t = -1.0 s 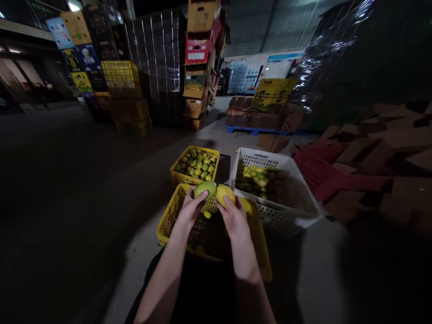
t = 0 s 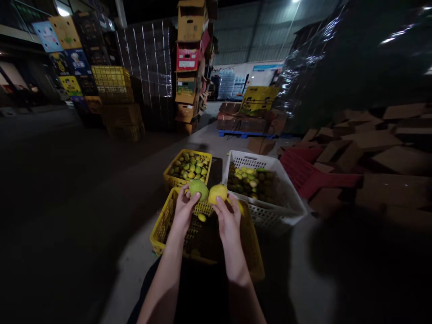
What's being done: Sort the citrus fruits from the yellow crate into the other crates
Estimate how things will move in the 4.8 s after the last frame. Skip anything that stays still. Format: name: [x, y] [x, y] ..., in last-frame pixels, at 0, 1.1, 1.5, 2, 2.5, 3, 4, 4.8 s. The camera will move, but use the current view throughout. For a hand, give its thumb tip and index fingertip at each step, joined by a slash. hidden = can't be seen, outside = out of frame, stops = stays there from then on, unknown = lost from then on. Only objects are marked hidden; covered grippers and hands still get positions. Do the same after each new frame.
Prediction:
green lemon: [198, 190] [187, 199] [187, 203] [192, 205] [186, 205] [185, 204] [192, 203] [195, 208]
round yellow lemon: [218, 194] [218, 205] [219, 211] [215, 212] [215, 212] [215, 212] [216, 209] [218, 206]
left hand: [200, 193]/[193, 186] [182, 188]/[190, 187] [185, 188]/[190, 190] [189, 191]/[192, 191] [181, 195]/[184, 195] [181, 196]/[183, 194] [189, 191]/[194, 191] [193, 196]/[200, 192]
right hand: [217, 197]/[224, 193] [221, 194]/[216, 197] [221, 196]/[215, 200] [216, 197]/[210, 202] [218, 197]/[215, 200] [218, 198]/[213, 201] [220, 196]/[213, 201] [222, 195]/[217, 193]

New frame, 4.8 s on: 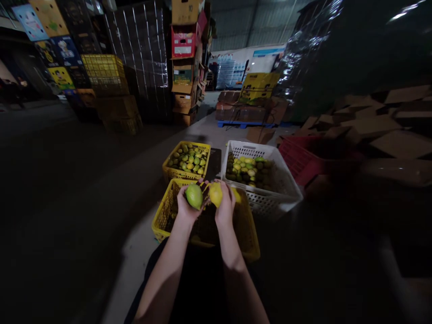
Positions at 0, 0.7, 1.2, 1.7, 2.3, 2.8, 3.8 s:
green lemon: [194, 196] [216, 194] [217, 199] [218, 196] [219, 199] stops
round yellow lemon: [216, 193] [193, 190] [195, 195] [195, 189] [190, 193] [188, 191] [193, 198]
left hand: [191, 185]/[198, 181] [185, 180]/[194, 180] [192, 179]/[201, 185] [191, 183]/[196, 178] [186, 183]/[193, 179] [184, 186]/[189, 180] [193, 185]/[197, 187]
right hand: [220, 183]/[215, 181] [204, 196]/[217, 186] [220, 188]/[217, 188] [223, 186]/[219, 185] [223, 188]/[221, 188] [221, 188]/[219, 190] [223, 184]/[214, 190]

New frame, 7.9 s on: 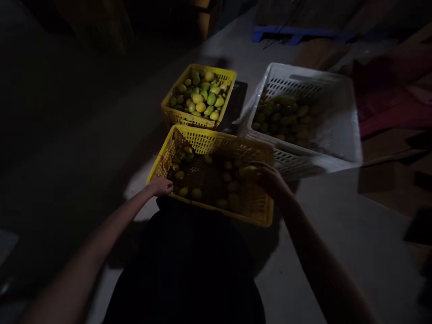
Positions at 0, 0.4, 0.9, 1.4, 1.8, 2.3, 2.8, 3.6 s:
elongated yellow lemon: [248, 171] [304, 248] [259, 271] [262, 257] [326, 222] [281, 168] [291, 169] [254, 161]
large yellow lemon: hidden hidden hidden hidden [233, 120] [205, 151] [202, 155] [201, 149]
left hand: [171, 188]/[169, 192] [181, 177]/[176, 180] [236, 189]/[235, 187] unknown
right hand: [254, 168]/[248, 167] [313, 237]/[300, 232] [253, 267]/[255, 260] [264, 256]/[262, 251] [369, 221]/[314, 207] [321, 148]/[270, 174] [286, 168]/[299, 160] [278, 143]/[257, 151]

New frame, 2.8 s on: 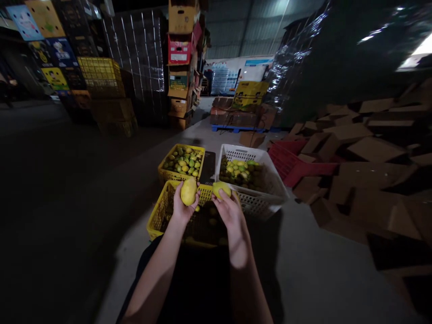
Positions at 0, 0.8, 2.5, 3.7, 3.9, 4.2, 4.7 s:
elongated yellow lemon: [221, 190] [213, 192] [206, 190] [210, 189] [207, 190] [206, 189] [204, 190]
large yellow lemon: [189, 191] [188, 189] [184, 180] [182, 190] stops
left hand: [185, 182]/[192, 179] [177, 183]/[183, 179] [177, 180]/[186, 178] [173, 179]/[187, 180] [177, 179]/[190, 180] [175, 179]/[184, 181] [175, 178]/[185, 174]
right hand: [219, 189]/[223, 187] [219, 183]/[213, 187] [203, 189]/[205, 185] [215, 188]/[209, 186] [210, 191]/[209, 186] [212, 194]/[211, 185] [212, 199]/[211, 190]

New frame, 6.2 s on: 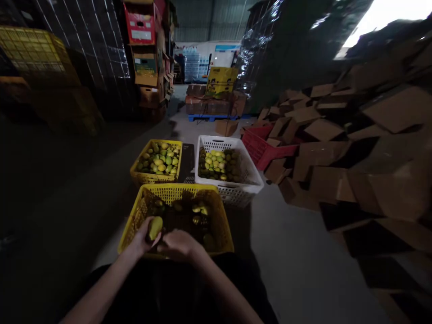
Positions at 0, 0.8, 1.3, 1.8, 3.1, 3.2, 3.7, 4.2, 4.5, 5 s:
large green lemon: hidden hidden hidden hidden [167, 184] [162, 192] [155, 190] [154, 190] [154, 195] [153, 195]
small yellow lemon: hidden hidden hidden hidden hidden [190, 196] [184, 188] [176, 189] [178, 191] [180, 192]
left hand: [154, 220]/[156, 221] [152, 227]/[149, 231] [144, 241]/[147, 240] [145, 242]/[147, 244] [163, 176]/[168, 177] [157, 181]/[163, 182] [145, 180]/[153, 175] [138, 185]/[153, 182] [145, 182]/[150, 184] [145, 184]/[156, 183]
right hand: [160, 250]/[161, 252] [205, 239]/[196, 232] [164, 212]/[160, 211] [166, 207]/[164, 207] unknown

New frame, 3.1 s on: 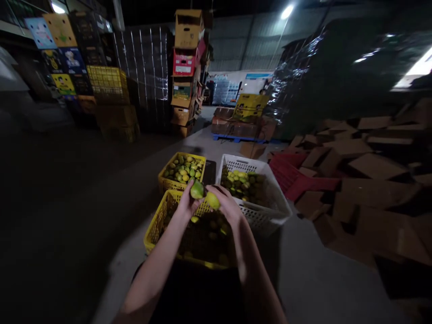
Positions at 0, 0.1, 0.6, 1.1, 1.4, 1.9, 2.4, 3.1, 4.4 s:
large green lemon: [197, 190] [191, 197] [187, 193] [185, 194] [184, 198] [186, 196] [189, 203] [188, 196] [207, 192]
small yellow lemon: hidden [217, 203] [212, 196] [205, 196] [207, 196] [209, 199] [213, 205] [208, 198] [185, 188]
left hand: [195, 182]/[198, 184] [189, 186]/[193, 188] [180, 183]/[186, 181] [173, 187]/[185, 186] [178, 186]/[182, 188] [180, 186]/[190, 187] [188, 190]/[194, 195] [183, 191]/[190, 189] [192, 191]/[181, 180]

